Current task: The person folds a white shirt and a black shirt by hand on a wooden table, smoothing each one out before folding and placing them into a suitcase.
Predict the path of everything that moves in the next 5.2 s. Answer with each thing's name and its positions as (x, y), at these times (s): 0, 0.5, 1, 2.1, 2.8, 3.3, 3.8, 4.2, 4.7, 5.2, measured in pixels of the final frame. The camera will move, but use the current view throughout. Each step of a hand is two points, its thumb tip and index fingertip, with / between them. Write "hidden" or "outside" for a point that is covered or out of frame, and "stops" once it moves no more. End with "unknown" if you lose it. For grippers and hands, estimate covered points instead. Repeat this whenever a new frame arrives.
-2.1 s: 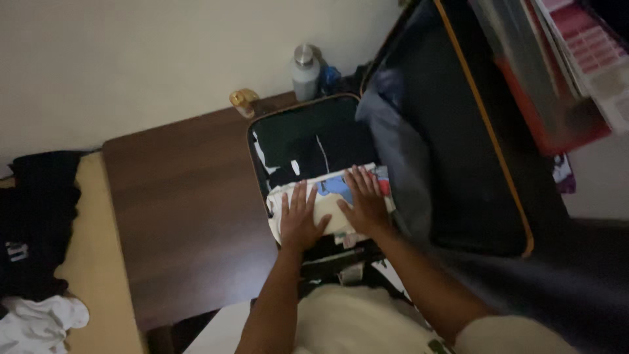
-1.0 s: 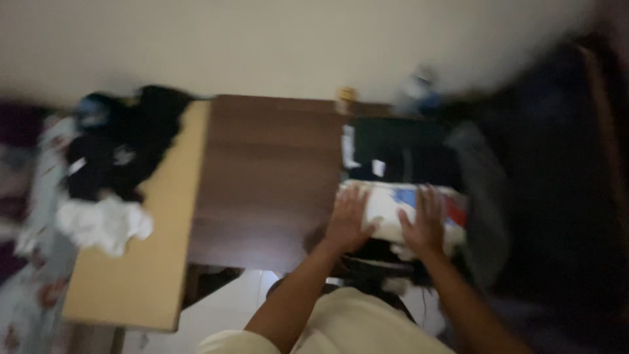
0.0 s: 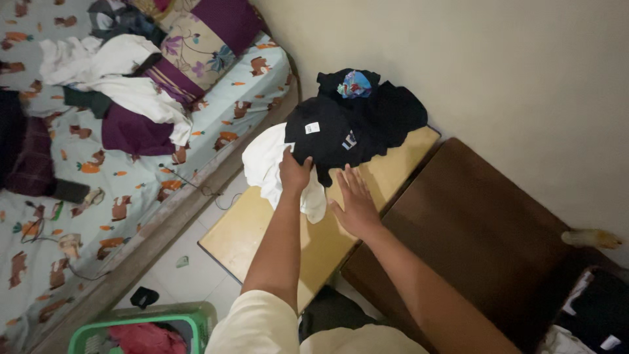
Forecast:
black T-shirt with colorful LEAF print: (324, 136) (332, 147) (440, 199) (537, 264) (441, 267) (431, 267) (441, 269) (444, 266) (447, 257) (457, 269)
left hand: (312, 158)/(284, 144) (362, 181)/(355, 176) (425, 205)/(445, 189) (587, 167)/outside (428, 332)/(428, 298) (423, 208)/(422, 169) (476, 241)/(484, 210) (465, 207)/(468, 173) (483, 203)/(493, 174) (490, 224)/(495, 196)
right hand: (329, 201)/(339, 169) (360, 192)/(363, 173) (608, 237)/(623, 220) outside (471, 341)/(503, 325) (516, 262)/(548, 257) (490, 241)/(513, 225) (536, 248)/(563, 247) (529, 236)/(560, 228) (500, 245)/(525, 233)

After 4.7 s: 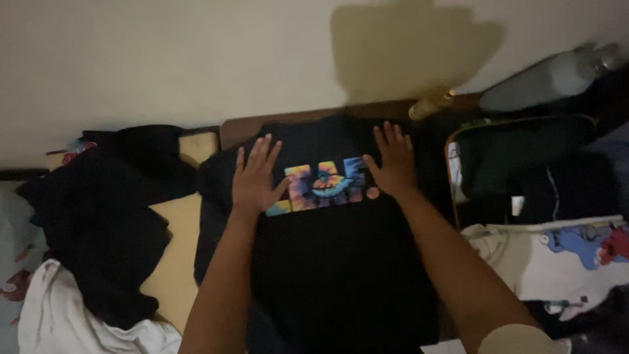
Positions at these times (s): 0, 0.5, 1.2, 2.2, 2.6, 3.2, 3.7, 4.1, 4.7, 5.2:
black T-shirt with colorful LEAF print: (332, 234) (347, 237) (334, 228) (332, 213) (327, 216) (321, 215) (327, 225) (324, 243) (331, 233) (331, 222)
left hand: (295, 175)/(277, 140) (319, 189)/(298, 157) (286, 201)/(257, 169) (327, 258)/(310, 219) (295, 250)/(269, 223) (238, 299)/(229, 285) (242, 331)/(242, 324) (243, 347)/(214, 326) (303, 205)/(271, 174) (302, 166)/(284, 129)
right hand: (365, 157)/(378, 126) (351, 190)/(359, 158) (364, 175)/(383, 142) (343, 258)/(343, 222) (339, 262)/(342, 220) (339, 316)/(337, 268) (348, 333)/(340, 281) outside/(339, 340) (365, 186)/(382, 159) (337, 149)/(347, 120)

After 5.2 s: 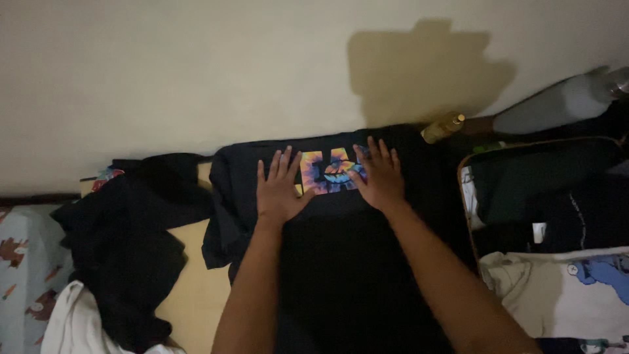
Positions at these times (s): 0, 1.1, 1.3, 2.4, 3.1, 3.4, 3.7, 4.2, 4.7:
black T-shirt with colorful LEAF print: (344, 246) (349, 263) (349, 263) (349, 263) (349, 263) (349, 263) (349, 263) (346, 254) (358, 262)
left hand: (315, 188)/(297, 153) (317, 291)/(291, 260) (351, 348)/(332, 309) outside outside outside outside/(231, 349) outside outside
right hand: (350, 172)/(359, 144) (388, 275)/(399, 245) (366, 346)/(366, 305) outside/(366, 349) outside/(363, 352) outside/(442, 344) (310, 347)/(315, 308) (220, 253)/(211, 233) (293, 176)/(281, 163)

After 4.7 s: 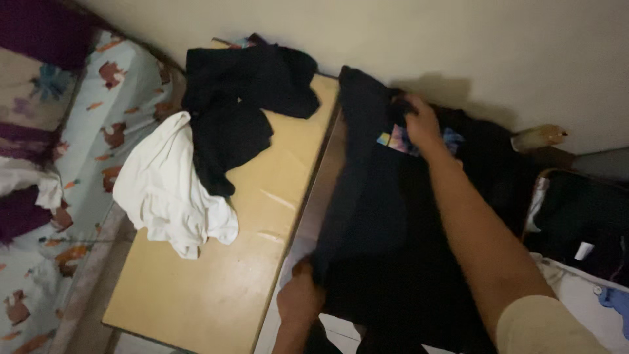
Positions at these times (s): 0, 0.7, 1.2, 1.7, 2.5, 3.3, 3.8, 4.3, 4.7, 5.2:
left hand: (319, 278)/(305, 260) (297, 300)/(288, 296) (386, 263)/(370, 248) (398, 197)/(383, 171) (390, 184)/(373, 159) (361, 271)/(347, 244) (358, 279)/(345, 252) (352, 296)/(342, 266) stops
right hand: (409, 114)/(402, 99) (371, 84)/(356, 84) (420, 154)/(423, 143) (393, 137)/(382, 110) (382, 146)/(369, 118) (363, 216)/(341, 195) (342, 263)/(319, 245) (340, 225)/(324, 196) (349, 224)/(336, 198) (339, 252)/(323, 229)

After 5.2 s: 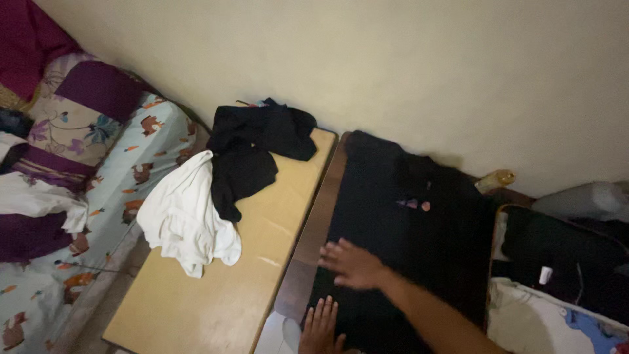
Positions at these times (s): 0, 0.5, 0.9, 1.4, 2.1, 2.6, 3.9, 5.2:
black T-shirt with colorful LEAF print: (403, 251) (403, 251) (403, 251) (394, 257) (395, 252) (369, 239) (368, 237) (370, 242)
left hand: (345, 336)/(334, 301) (341, 334)/(325, 301) (340, 333)/(326, 297) (391, 341)/(370, 299) outside outside/(335, 342) outside/(313, 347) (406, 293)/(395, 264)
right hand: (335, 284)/(320, 261) (336, 308)/(323, 280) (414, 248)/(432, 226) (470, 231)/(497, 217) (532, 197)/(538, 197) (393, 135)/(394, 127) (393, 202)/(388, 174) (402, 264)/(381, 246)

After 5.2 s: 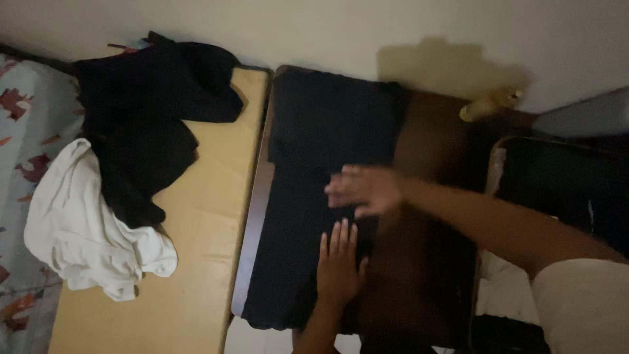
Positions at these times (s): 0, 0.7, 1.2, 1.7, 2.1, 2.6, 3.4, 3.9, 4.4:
black T-shirt with colorful LEAF print: (319, 199) (319, 199) (319, 199) (319, 199) (326, 201) (322, 202) (325, 187) stops
left hand: (365, 252)/(350, 222) (351, 304)/(337, 270) (342, 336)/(339, 298) (278, 338)/(252, 317) (298, 326)/(269, 301) (291, 316)/(265, 307) (296, 265)/(279, 247) (250, 234)/(247, 231) (268, 248)/(265, 243)
right hand: (359, 218)/(332, 203) (339, 257)/(316, 238) (323, 290)/(304, 267) outside/(324, 353) (312, 326)/(329, 312) (302, 324)/(310, 317) (341, 278)/(363, 261) (362, 265)/(368, 266) (361, 272)/(372, 267)

